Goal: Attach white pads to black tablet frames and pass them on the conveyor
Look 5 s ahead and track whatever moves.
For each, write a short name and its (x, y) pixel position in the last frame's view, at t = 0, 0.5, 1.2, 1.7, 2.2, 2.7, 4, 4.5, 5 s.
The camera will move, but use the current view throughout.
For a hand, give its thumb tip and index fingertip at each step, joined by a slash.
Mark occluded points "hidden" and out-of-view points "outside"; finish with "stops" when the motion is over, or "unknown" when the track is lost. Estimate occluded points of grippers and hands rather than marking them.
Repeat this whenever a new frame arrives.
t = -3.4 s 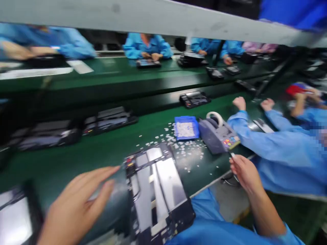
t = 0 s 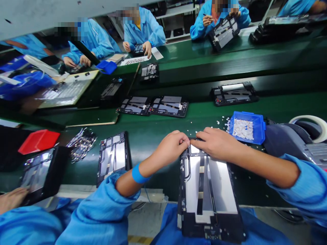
black tablet frame: (208, 191) (209, 189) (207, 191) (204, 194) (107, 156) (79, 175) stops
black tablet frame: (234, 94) (234, 94) (234, 94) (234, 94) (218, 93) (209, 93) (206, 195) stops
left hand: (187, 142)/(188, 146) (187, 143)/(186, 142) (188, 145)/(188, 139) (185, 186)/(184, 160) (102, 151)/(101, 145) (118, 151)/(118, 140) (179, 149)/(183, 149) (178, 153)/(181, 149) (181, 156)/(183, 157)
right hand: (201, 145)/(193, 143) (202, 144)/(193, 143) (202, 146)/(193, 143) (234, 180)/(226, 168) unknown

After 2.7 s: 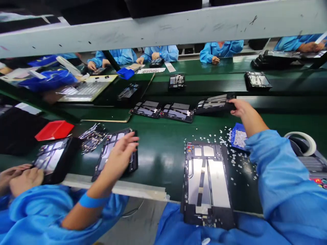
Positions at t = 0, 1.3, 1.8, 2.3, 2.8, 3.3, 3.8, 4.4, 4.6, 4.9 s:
black tablet frame: (216, 104) (210, 186) (209, 188) (210, 188) (211, 186) (211, 186) stops
left hand: (135, 143)/(134, 135) (187, 148)/(190, 149) (186, 152)/(189, 148) (189, 154)/(190, 155) (188, 154)/(189, 155) (189, 155)/(185, 155) (187, 157)/(189, 158) (189, 155)/(186, 156) (182, 154)/(183, 154) (184, 151)/(188, 147)
right hand: (229, 96)/(232, 101) (225, 167)/(220, 166) (192, 150)/(192, 153) (195, 152)/(192, 153) (218, 142)/(218, 147) (197, 154)/(197, 158) (197, 154)/(196, 159) (232, 140)/(233, 144) (247, 141)/(249, 146) (200, 145)/(201, 150)

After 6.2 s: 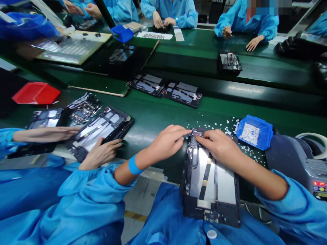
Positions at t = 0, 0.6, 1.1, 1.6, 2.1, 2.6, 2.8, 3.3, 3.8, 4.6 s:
black tablet frame: (212, 177) (211, 177) (211, 176) (205, 167) (214, 176) (215, 180) (213, 179) stops
small strip of tape: hidden hidden hidden (313, 198) (307, 189) (212, 135) (201, 132) hidden hidden hidden
left hand: (181, 138)/(193, 133) (188, 141)/(194, 136) (197, 133)/(194, 133) (202, 127)/(195, 130) (206, 138)/(202, 135) (205, 136)/(203, 138) (193, 139)/(193, 143) (199, 135)/(200, 139) (200, 133)/(200, 136) (199, 132)/(200, 133)
right hand: (207, 144)/(196, 139) (208, 143)/(199, 137) (254, 184)/(242, 173) outside/(324, 204) (306, 188)/(298, 190) (221, 146)/(214, 144) (214, 138)/(206, 135) (212, 139)/(205, 135) stops

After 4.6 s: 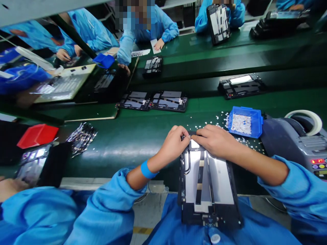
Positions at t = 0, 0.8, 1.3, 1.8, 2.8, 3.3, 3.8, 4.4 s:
black tablet frame: (209, 180) (208, 177) (159, 149) (111, 151) stops
black tablet frame: (242, 86) (242, 86) (242, 86) (218, 87) (199, 192) (198, 190) (197, 188) (208, 204)
left hand: (187, 137)/(186, 137) (178, 148)/(177, 135) (144, 143)/(140, 132) (100, 141)/(95, 138) (182, 163)/(184, 149) unknown
right hand: (199, 141)/(193, 139) (220, 139)/(213, 132) (216, 101)/(215, 105) (231, 76)/(233, 77) (247, 190)/(236, 176) unknown

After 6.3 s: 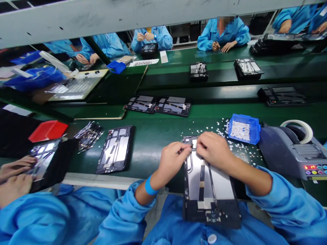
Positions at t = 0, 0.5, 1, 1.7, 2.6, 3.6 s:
left hand: (188, 148)/(190, 149) (185, 147)/(182, 149) (185, 151)/(185, 154) (186, 150)/(185, 152) (176, 143)/(179, 143) (180, 146)/(187, 139)
right hand: (204, 142)/(203, 147) (202, 146)/(202, 149) (193, 146)/(192, 150) (194, 148)/(194, 151) (215, 135)/(214, 139) (192, 139)/(193, 143)

